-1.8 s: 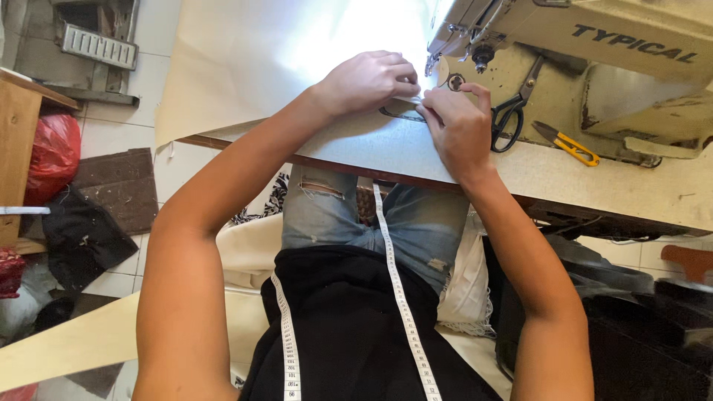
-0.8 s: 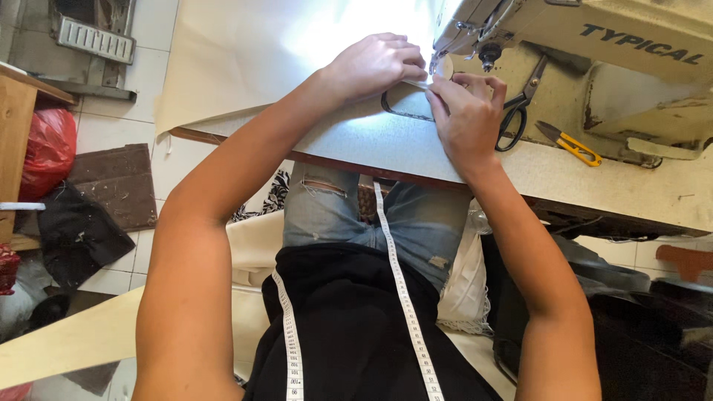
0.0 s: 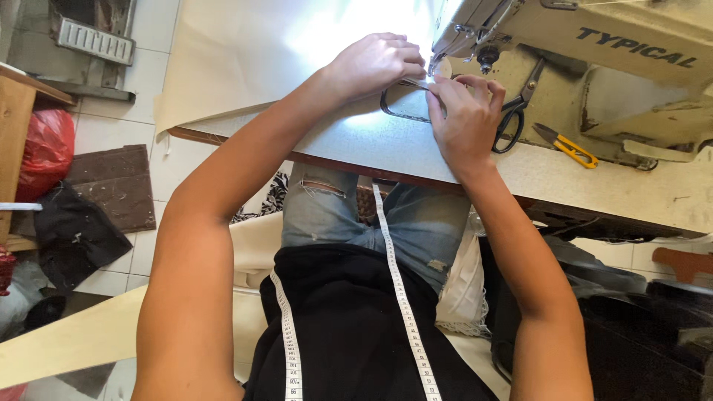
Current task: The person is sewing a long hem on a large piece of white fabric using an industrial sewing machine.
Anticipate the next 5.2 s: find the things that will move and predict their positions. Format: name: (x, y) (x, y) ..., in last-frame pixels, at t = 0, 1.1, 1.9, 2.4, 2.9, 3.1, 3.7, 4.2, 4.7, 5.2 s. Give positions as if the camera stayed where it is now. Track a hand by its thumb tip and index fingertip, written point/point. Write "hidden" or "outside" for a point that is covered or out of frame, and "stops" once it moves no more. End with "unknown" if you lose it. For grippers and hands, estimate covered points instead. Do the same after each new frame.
large white fabric: (290, 45) (289, 27) (292, 38) (292, 42) (294, 38) (291, 40) (294, 35) (296, 41) (295, 36) (295, 35)
yellow thread snips: (567, 147) (567, 147) (567, 147) (566, 126) (472, 83) (464, 77) stops
left hand: (410, 80)/(419, 75) (412, 79)/(423, 70) (429, 68)/(419, 66) (422, 63)/(414, 63) (417, 53)/(412, 58) stops

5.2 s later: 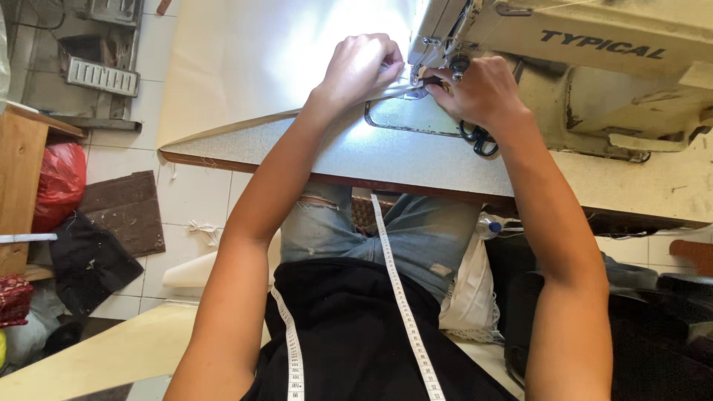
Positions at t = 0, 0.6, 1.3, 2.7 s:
large white fabric: (276, 53) (274, 54) (301, 66) (304, 165)
yellow thread snips: (438, 80) (486, 113) stops
left hand: (396, 62)/(393, 69) (408, 92)/(399, 85) (272, 83)/(267, 45) (334, 210)/(332, 205)
right hand: (427, 86)/(426, 75) (578, 78)/(569, 78) (500, 172)/(493, 183) (340, 200)/(364, 193)

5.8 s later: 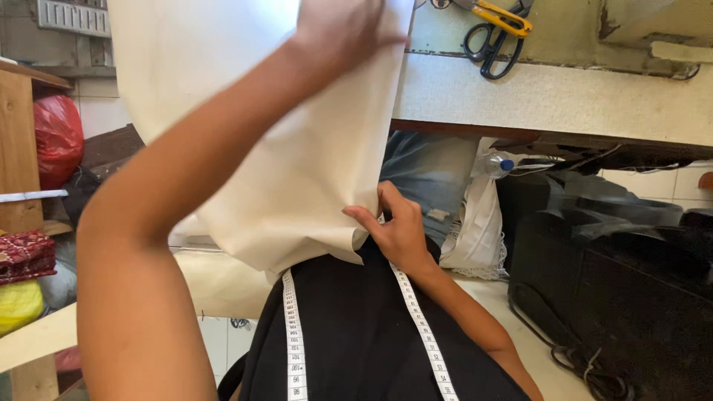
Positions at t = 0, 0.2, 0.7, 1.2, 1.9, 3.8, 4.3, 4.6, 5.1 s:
large white fabric: (278, 128) (268, 95) (256, 65) (258, 71) (278, 133) (261, 78) (239, 89) (257, 115) (258, 125)
yellow thread snips: (495, 14) (495, 14) (580, 16) (557, 6) stops
black scissors: (499, 36) (499, 36) (566, 67) (547, 40) stops
left hand: (405, 40)/(362, 15) (383, 95)/(370, 104) (375, 61)/(352, 87) (379, 71)/(353, 91) (407, 55)/(401, 29) (403, 16)/(411, 0) (402, 16)/(400, 9) (373, 159)/(389, 160) (327, 217)/(280, 152)
right hand: (348, 210)/(379, 211) (351, 215)/(370, 200) (475, 35)/outside (405, 9)/(406, 1) (409, 52)/(395, 53) unknown

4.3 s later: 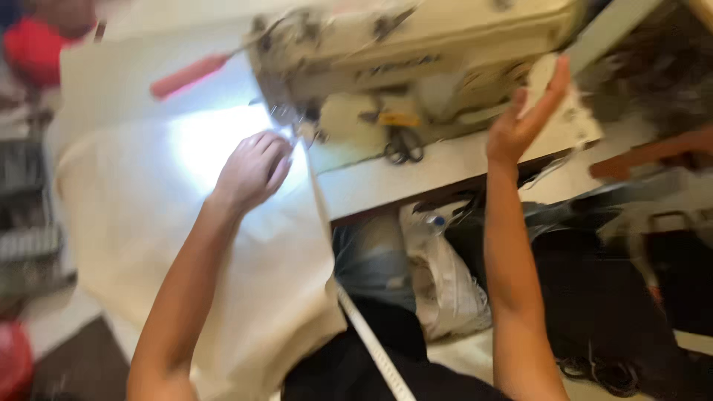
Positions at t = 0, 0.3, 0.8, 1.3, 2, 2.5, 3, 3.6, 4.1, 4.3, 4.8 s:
large white fabric: (184, 245) (204, 259) (206, 266) (215, 266) (184, 266) (197, 247) (196, 227) (186, 237) stops
left hand: (289, 158)/(287, 154) (302, 257)/(314, 252) (289, 322)/(231, 281) (315, 346)/(270, 317) (274, 304)/(280, 300) (299, 280)/(282, 228) (301, 280)/(290, 230) (308, 273)/(316, 250) (300, 274)/(298, 263) (302, 276)/(288, 270) (286, 276)/(284, 273)
right hand: (519, 94)/(554, 65) (329, 266)/(305, 260) (269, 286)/(224, 253) (232, 256)/(247, 248) (196, 215)/(207, 209) (333, 326)/(339, 270) (327, 277)/(337, 272) (332, 267)/(343, 256) (315, 263)/(318, 256) (317, 264)/(319, 258) (328, 262)/(331, 254)

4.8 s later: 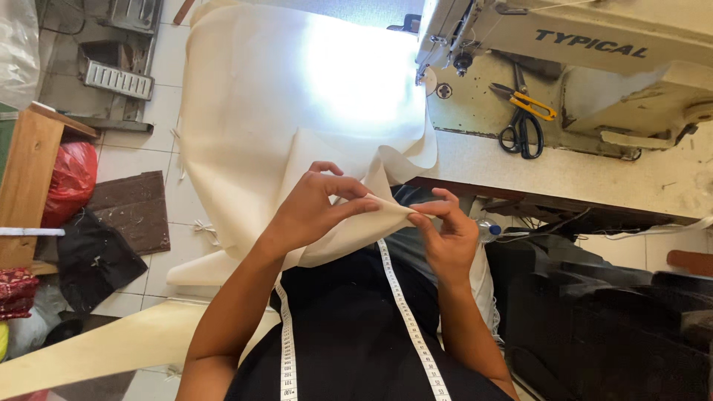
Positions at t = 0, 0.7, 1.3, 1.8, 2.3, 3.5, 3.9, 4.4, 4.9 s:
large white fabric: (303, 128) (295, 128) (297, 127) (299, 126) (296, 129) (294, 130) (293, 134) (291, 135) (293, 140)
left hand: (377, 206)/(374, 203) (372, 203)/(371, 192) (386, 202)/(377, 196) (373, 196)/(370, 194) (376, 203)/(375, 194) (373, 204)/(374, 192) (377, 203)/(377, 182) (373, 200)/(368, 194) (375, 204)/(366, 197)

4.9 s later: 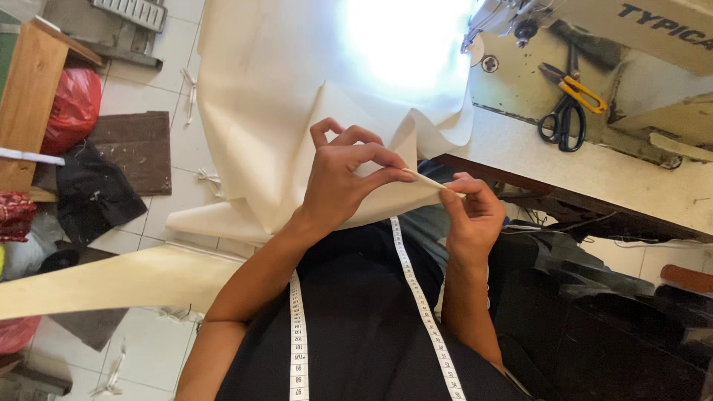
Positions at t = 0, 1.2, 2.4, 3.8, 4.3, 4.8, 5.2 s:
large white fabric: (329, 95) (326, 89) (329, 84) (320, 104) (318, 105) (320, 107) (325, 105)
yellow thread snips: (575, 88) (575, 88) (603, 93) (452, 192) (451, 198) (458, 198) (468, 200)
left hand: (412, 177)/(402, 168) (410, 177)/(401, 170) (423, 190)/(419, 186) (423, 198)/(418, 157) (423, 200)/(424, 158) (429, 207)/(431, 163) (430, 207)/(432, 159)
right hand: (443, 190)/(450, 190) (439, 196)/(447, 196) (548, 87)/(539, 69) (439, 212)/(436, 187) (434, 214)/(432, 196) (433, 209)/(437, 206) (446, 219)/(444, 199)

